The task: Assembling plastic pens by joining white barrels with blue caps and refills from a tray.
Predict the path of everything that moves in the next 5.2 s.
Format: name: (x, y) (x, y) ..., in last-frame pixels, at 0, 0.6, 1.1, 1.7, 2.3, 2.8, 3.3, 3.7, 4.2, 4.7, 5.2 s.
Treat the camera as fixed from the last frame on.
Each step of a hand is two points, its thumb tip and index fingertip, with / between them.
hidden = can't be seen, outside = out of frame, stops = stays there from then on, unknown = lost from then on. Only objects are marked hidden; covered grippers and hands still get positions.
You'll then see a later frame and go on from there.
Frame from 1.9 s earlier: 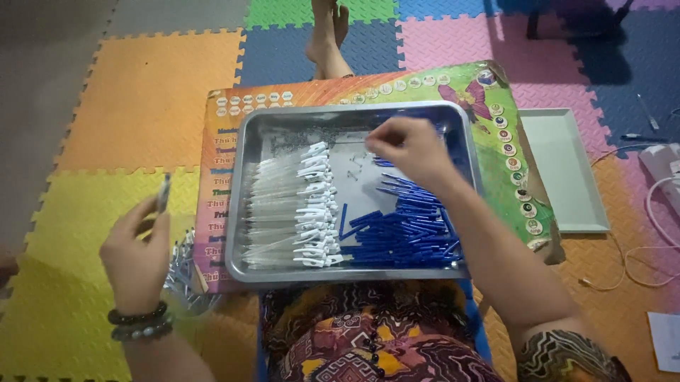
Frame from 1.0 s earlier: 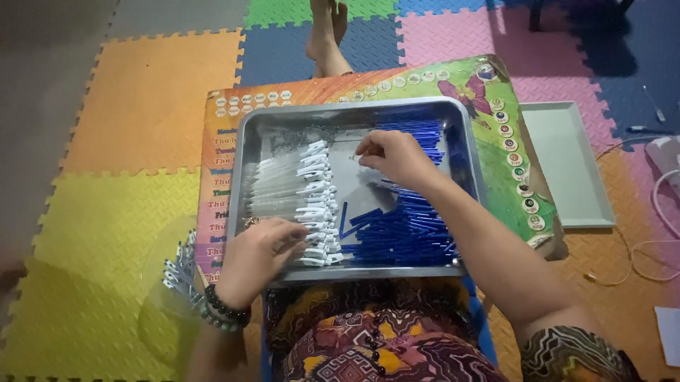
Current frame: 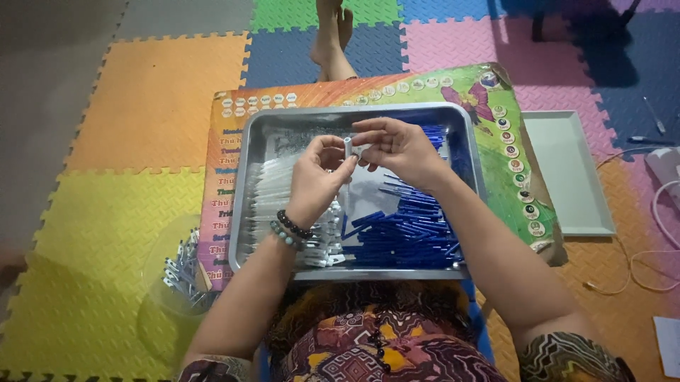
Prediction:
clear pen barrel with white clip: (348, 152) (356, 168) (357, 169) (357, 170) (354, 170) (355, 172) (357, 174) (360, 176) (354, 174) (332, 162) (341, 167)
thin blue ink refill: hidden hidden hidden hidden hidden (391, 126) (403, 101) (384, 116) (355, 169) hidden hidden
blue pen cap tube: (344, 224) (344, 224) (344, 224) (344, 224) (344, 224) (344, 224) (344, 224) (344, 224) (344, 224) (345, 226) (368, 139)
left hand: (354, 159)/(342, 145) (355, 160)/(351, 134) (360, 164)/(358, 140) (359, 165)/(360, 142) (357, 162)/(356, 132) (352, 161)/(354, 136) (355, 167)/(359, 148) (361, 169)/(366, 149) (352, 162)/(355, 140) (320, 141)/(313, 112) (334, 149)/(334, 127)
right hand: (365, 155)/(355, 126) (374, 143)/(365, 120) (370, 138)/(370, 125) (376, 140)/(376, 130) (411, 163)/(407, 157) (401, 138)/(392, 121) (393, 121)/(391, 113) (375, 135)/(387, 97) (371, 135)/(362, 126) (350, 228)/(355, 215) (376, 149)/(371, 137)

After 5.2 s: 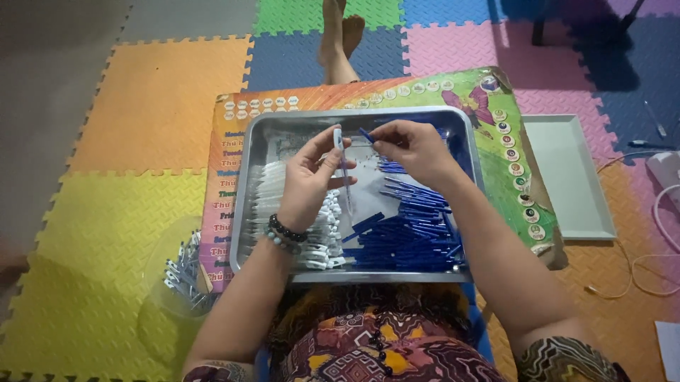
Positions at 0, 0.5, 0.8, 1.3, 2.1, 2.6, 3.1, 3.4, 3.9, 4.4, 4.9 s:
clear pen barrel with white clip: (343, 167) (351, 170) (352, 173) (363, 186) (366, 187) (364, 191) (366, 192) (367, 195) (365, 194) (170, 182) hidden
blue pen cap tube: (371, 139) (374, 133) (371, 140) (376, 144) (369, 154) (367, 165) (367, 166) (369, 169) (369, 167) hidden hidden
left hand: (336, 149)/(336, 127) (350, 158)/(351, 137) (354, 161)/(353, 138) (368, 173)/(370, 152) (364, 173)/(368, 158) (364, 172)/(367, 158) (364, 171)/(371, 159) (365, 174)/(373, 161) (362, 173)/(372, 160) (174, 183)/(145, 151) (176, 240)/(159, 221)
right hand: (378, 149)/(373, 137) (378, 140)/(375, 129) (379, 140)/(377, 136) (382, 130)/(378, 123) (373, 140)/(370, 139) (369, 152)/(369, 153) (368, 149)/(363, 150) (370, 155)/(367, 154) (371, 149)/(364, 148) (372, 160)/(371, 159) (371, 164)/(375, 162)

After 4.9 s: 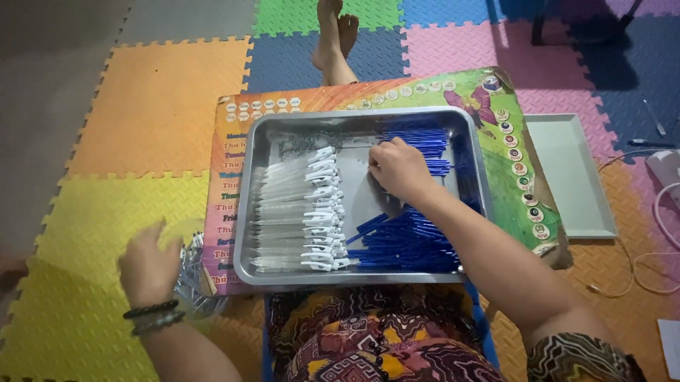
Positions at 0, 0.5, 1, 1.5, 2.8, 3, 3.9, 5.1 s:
clear pen barrel with white clip: hidden (303, 169) (366, 168) (366, 173) (356, 171) (362, 175) (363, 178) (346, 165)
thin blue ink refill: hidden hidden hidden hidden (391, 139) (411, 118) (368, 158) hidden
left hand: (179, 242)/(162, 223) (294, 184)/(316, 166) (365, 170)/(368, 140) (365, 174)/(369, 146) (354, 167)/(354, 140) (362, 174)/(365, 147) (361, 174)/(365, 148) (342, 153)/(337, 123)
right hand: (373, 165)/(377, 163) (375, 155)/(372, 151) (389, 127)/(395, 120) (376, 143)/(378, 141) (385, 146)/(384, 137) (392, 131)/(388, 126) (378, 142)/(372, 135) (371, 224)/(371, 215)

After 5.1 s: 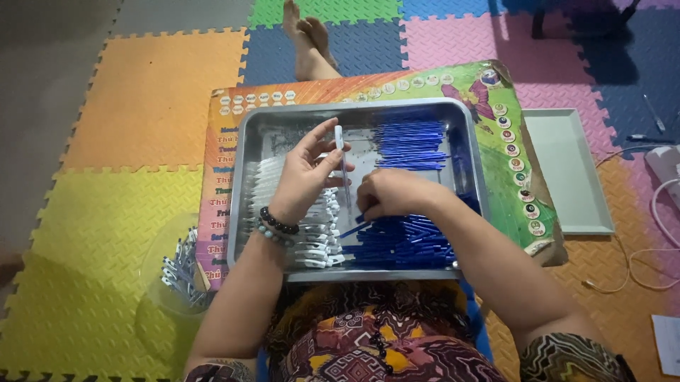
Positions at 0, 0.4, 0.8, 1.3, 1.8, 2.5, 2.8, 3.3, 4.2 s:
clear pen barrel with white clip: (343, 161) (352, 168) (358, 173) (359, 177) (361, 177) (359, 174) (359, 176) (359, 174) (177, 229)
blue pen cap tube: (364, 216) (378, 129) (381, 120) (375, 130) (374, 136) (365, 153) (365, 154) (365, 153) hidden
left hand: (339, 149)/(334, 118) (352, 160)/(352, 134) (359, 167)/(363, 142) (360, 169)/(365, 147) (361, 169)/(366, 150) (358, 165)/(364, 151) (358, 167)/(364, 151) (358, 165)/(365, 150) (174, 237)/(174, 224)
right hand: (369, 221)/(368, 212) (382, 138)/(377, 120) (383, 129)/(382, 97) (378, 129)/(379, 108) (376, 130)/(376, 118) (370, 140)/(364, 140) (370, 138)/(366, 141) (371, 137)/(365, 139) (399, 173)/(398, 169)

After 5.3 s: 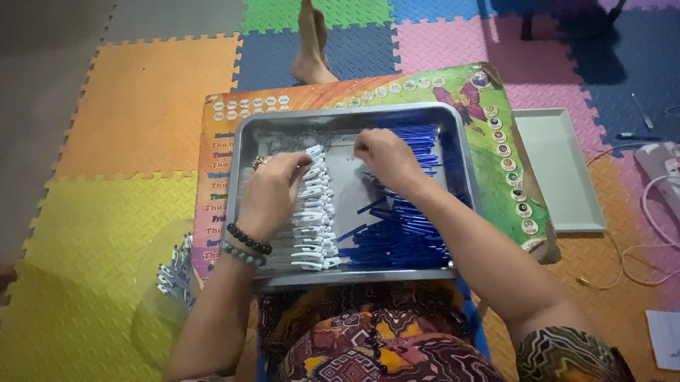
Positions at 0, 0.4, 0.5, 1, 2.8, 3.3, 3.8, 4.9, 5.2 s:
clear pen barrel with white clip: (302, 164) (341, 154) (342, 154) (349, 161) hidden hidden hidden (340, 185) (354, 188)
left hand: (308, 169)/(313, 163) (337, 163)/(344, 148) (339, 163)/(344, 149) (344, 168)/(351, 153) (368, 179)/(379, 165) (383, 191)/(396, 169) (372, 201)/(383, 184) (324, 170)/(328, 145) (345, 179)/(353, 155)
right hand: (359, 154)/(358, 148) (358, 136)/(357, 131) (356, 140)/(354, 134) (364, 152)/(357, 144) unknown

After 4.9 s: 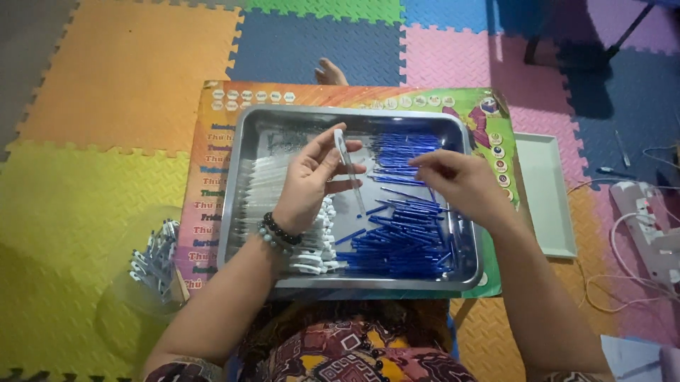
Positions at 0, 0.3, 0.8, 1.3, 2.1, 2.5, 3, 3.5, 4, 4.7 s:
clear pen barrel with white clip: (348, 166) (362, 170) (374, 181) (374, 177) (355, 170) (355, 170) (361, 179) (366, 180) stops
thin blue ink refill: hidden (414, 145) (416, 110) (401, 124) (356, 180) (355, 181) hidden hidden hidden hidden
blue pen cap tube: hidden hidden hidden hidden hidden (391, 188) (384, 131) (385, 139) (382, 143) (375, 149)
left hand: (335, 148)/(341, 125) (355, 160)/(365, 138) (371, 177)/(380, 155) (371, 175)/(380, 153) (347, 152)/(354, 128) (351, 152)/(356, 131) (361, 164)/(364, 138) (367, 170)/(372, 145) (371, 175)/(377, 153) (367, 168)/(374, 151)
right hand: (423, 177)/(412, 160) (414, 148)/(410, 131) (406, 126)/(430, 81) (395, 140)/(412, 97) (393, 202)/(395, 199) (392, 196)/(394, 192) (398, 126)/(399, 118) (396, 129)/(398, 118) (386, 132)/(387, 120) (380, 138)/(379, 134)

